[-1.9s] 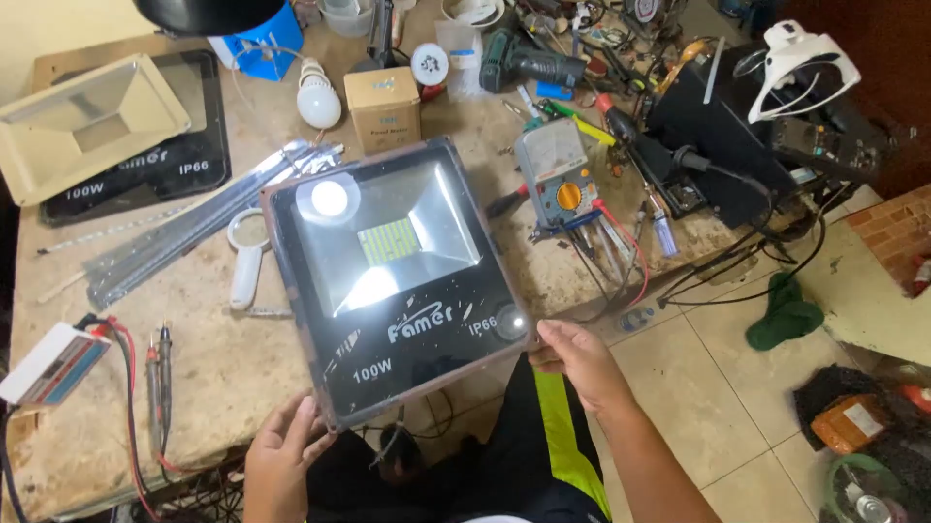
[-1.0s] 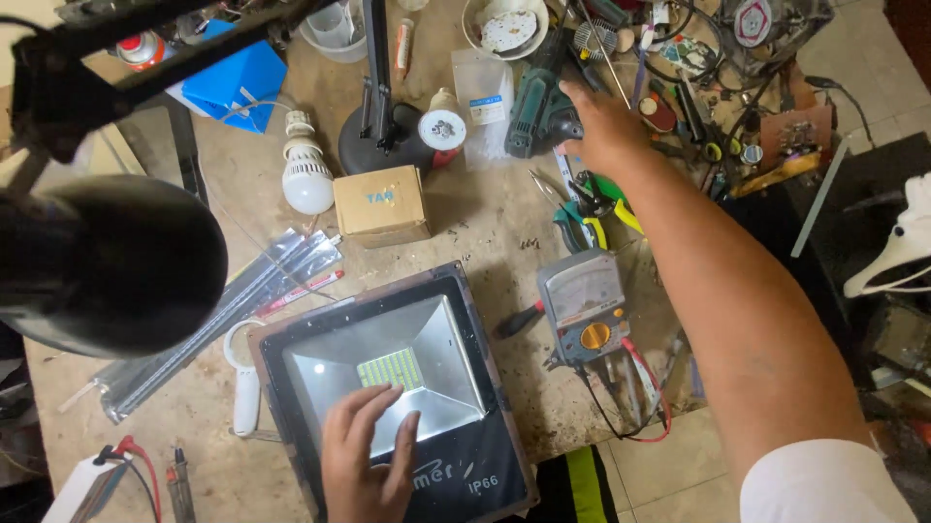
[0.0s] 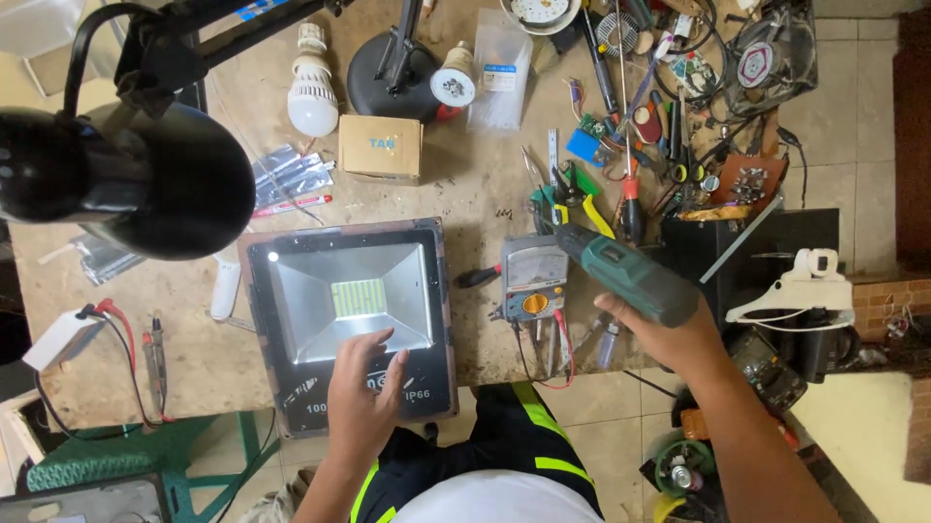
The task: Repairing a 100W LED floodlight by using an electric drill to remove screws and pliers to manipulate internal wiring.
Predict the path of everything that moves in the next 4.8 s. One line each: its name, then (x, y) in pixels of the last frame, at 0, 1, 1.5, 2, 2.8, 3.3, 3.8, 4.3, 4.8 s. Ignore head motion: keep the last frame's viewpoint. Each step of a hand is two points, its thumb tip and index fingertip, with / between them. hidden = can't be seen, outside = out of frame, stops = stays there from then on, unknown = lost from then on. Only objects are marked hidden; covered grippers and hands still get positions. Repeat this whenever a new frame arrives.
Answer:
green cordless drill: (634, 279) (691, 319) (633, 435) outside outside outside outside outside outside
left hand: (405, 356)/(393, 332) (471, 275)/(469, 268) (436, 301)/(444, 294) (329, 375)/(341, 382) (308, 442)/(305, 426) (304, 442)/(303, 432) stops
right hand: (603, 301)/(614, 288) (642, 334)/(650, 327) (617, 437)/(613, 421) outside/(514, 503) outside outside outside outside outside

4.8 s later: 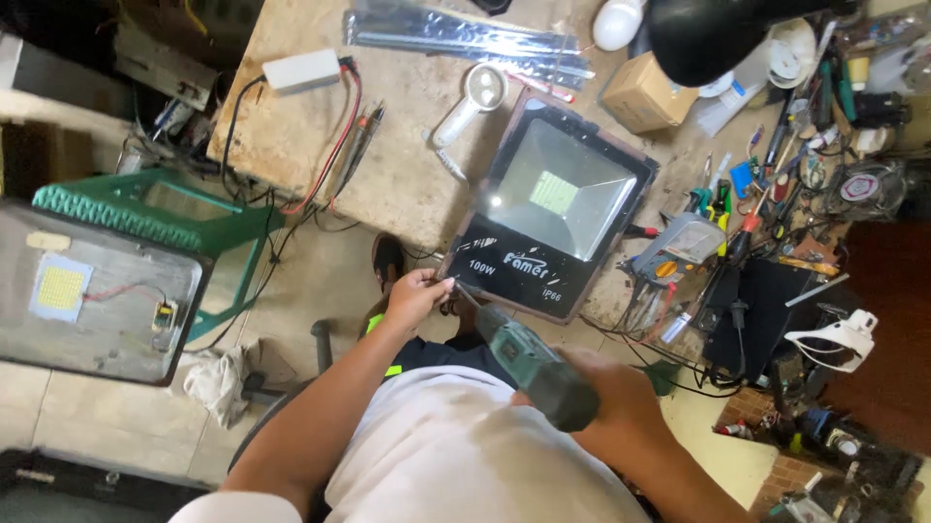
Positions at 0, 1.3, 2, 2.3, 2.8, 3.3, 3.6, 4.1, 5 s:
green cordless drill: (535, 368) (834, 276) (855, 366) (831, 364) (796, 396) (642, 454) (631, 443) (634, 437) (636, 428)
left hand: (451, 283)/(448, 276) (600, 240)/(585, 231) (672, 230)/(671, 228) (636, 235)/(640, 229) (607, 274)/(612, 258) (475, 207)/(460, 189) (469, 202)/(459, 191) (460, 198)/(450, 190) (492, 156)/(486, 127)
right hand: (513, 405)/(530, 371) (808, 273)/(786, 296) (823, 368)/(800, 395) (809, 365)/(776, 369) (795, 404)/(738, 393) (615, 453)/(617, 450) (604, 435)/(602, 454) (609, 432)/(606, 449) (609, 426)/(609, 438)

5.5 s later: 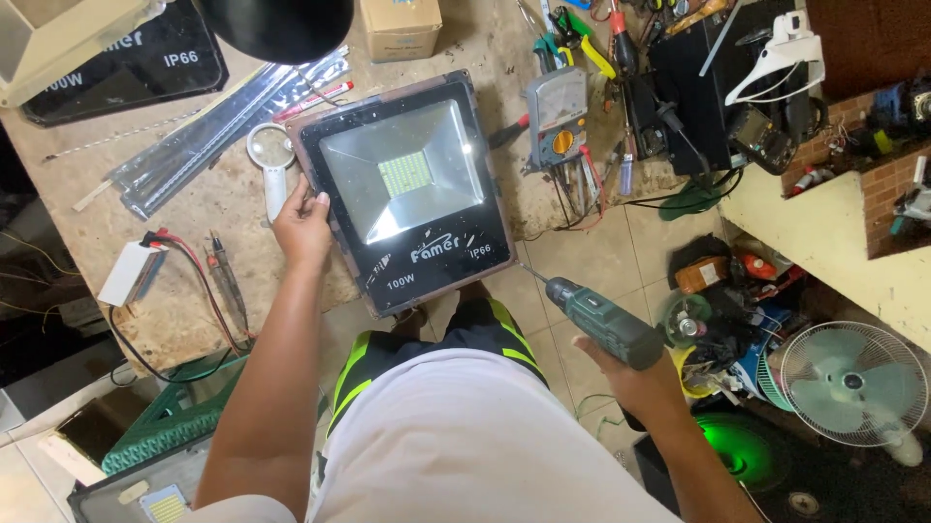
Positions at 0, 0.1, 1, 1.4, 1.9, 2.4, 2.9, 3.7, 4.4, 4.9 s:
green cordless drill: (607, 323) (607, 322) (620, 314) (688, 126) (633, 34) (697, 37) (724, 103) (675, 178) (659, 100) (607, 23)
left hand: (321, 198)/(300, 177) (322, 197)/(301, 177) (323, 196)/(300, 176) (321, 192)/(295, 191) (317, 228)/(306, 239) (461, 115)/(450, 115) (504, 96)/(511, 97) (466, 150)/(470, 147) (451, 95)/(443, 98) (432, 87)/(431, 96)
right hand: (575, 336)/(595, 354) (576, 335)/(596, 353) (598, 336)/(616, 331) (639, 142)/(652, 171) (608, 50)/(627, 82) (658, 63)/(674, 96) (701, 127)/(697, 159) (651, 204)/(648, 243) (618, 134)/(630, 159) (576, 58)/(576, 78)

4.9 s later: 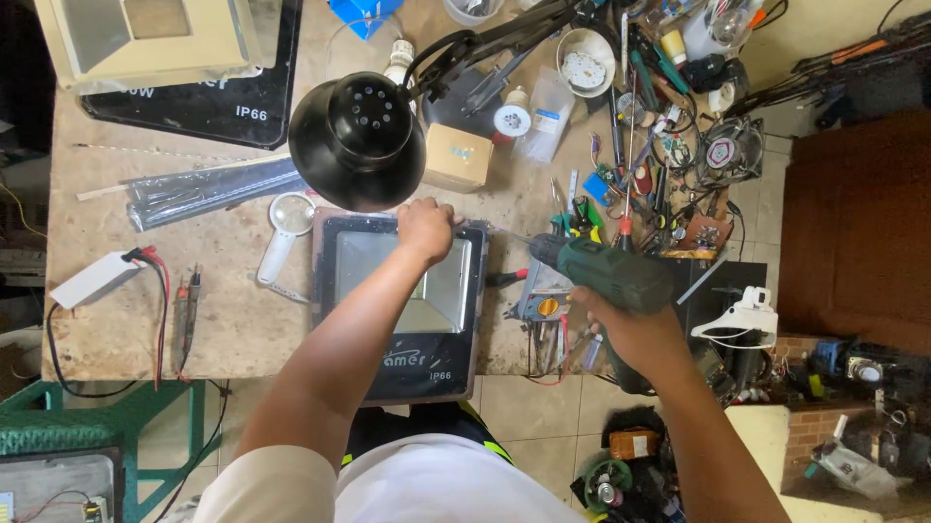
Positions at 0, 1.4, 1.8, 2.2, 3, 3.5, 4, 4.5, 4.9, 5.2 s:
green cordless drill: (608, 273) (592, 254) (622, 252) (612, 248) (641, 382) (614, 432) (600, 448) (588, 441) (411, 304) (349, 269)
left hand: (453, 216)/(449, 220) (459, 218)/(452, 219) (460, 224)/(454, 209) (463, 239)/(451, 216) (475, 290)/(483, 294) (462, 327)/(469, 327) (453, 329)/(465, 322) (418, 327)/(434, 320) (336, 234)/(325, 219) (337, 232)/(335, 220)
right hand: (575, 292)/(570, 296) (552, 279)/(571, 299) (589, 267)/(608, 292) (585, 259)/(601, 277) (612, 405)/(606, 392) (582, 451)/(577, 466) (566, 469)/(567, 477) (557, 460)/(556, 481) (380, 350)/(402, 363) (315, 301)/(350, 339)

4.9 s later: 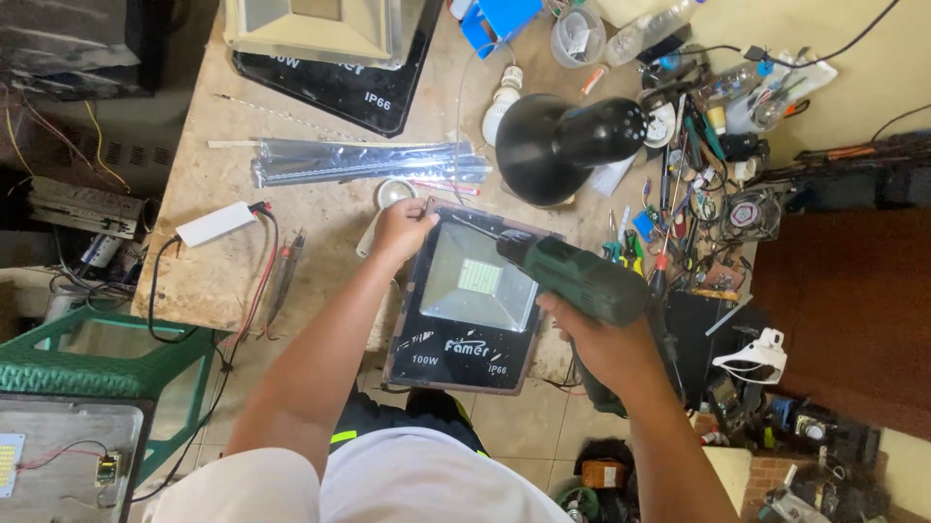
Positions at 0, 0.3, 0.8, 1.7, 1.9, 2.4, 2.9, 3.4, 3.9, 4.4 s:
green cordless drill: (579, 278) (538, 239) (511, 217) (503, 208) stops
right hand: (550, 311)/(554, 328) (504, 261)/(518, 299) (468, 233)/(494, 272) (471, 229)/(487, 259) (471, 247)/(490, 264) (475, 242)/(496, 271) (468, 223)/(491, 263) (475, 226)/(490, 262) (470, 231)/(490, 265) (463, 223)/(488, 256)

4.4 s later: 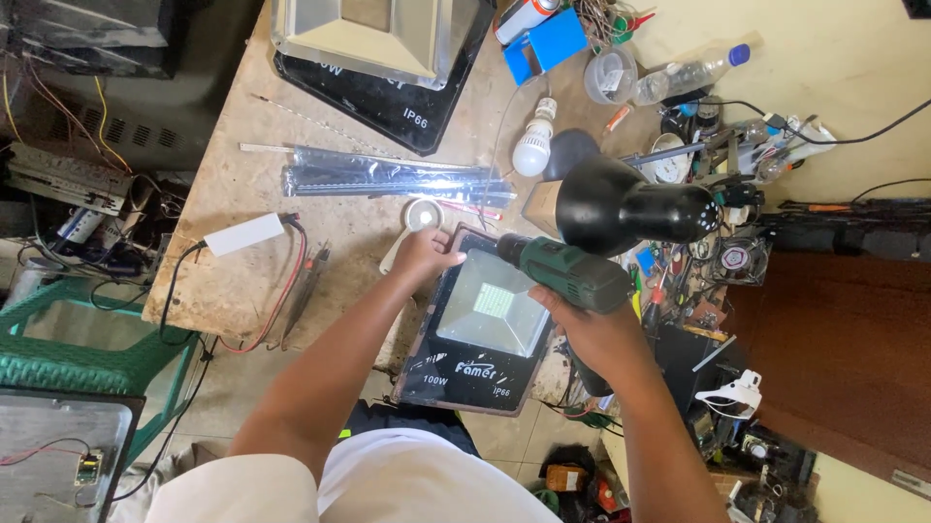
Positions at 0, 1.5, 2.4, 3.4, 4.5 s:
green cordless drill: (570, 273) (609, 302) (719, 342) (708, 342) (660, 490)
left hand: (465, 255)/(452, 243) (459, 265)/(448, 250) (420, 371)/(398, 352) (416, 388)/(401, 373) (410, 395)/(395, 381)
right hand: (528, 285)/(543, 315) (579, 330)/(578, 316) (695, 347)/(686, 364) (698, 362)/(706, 364) (633, 503)/(636, 519)

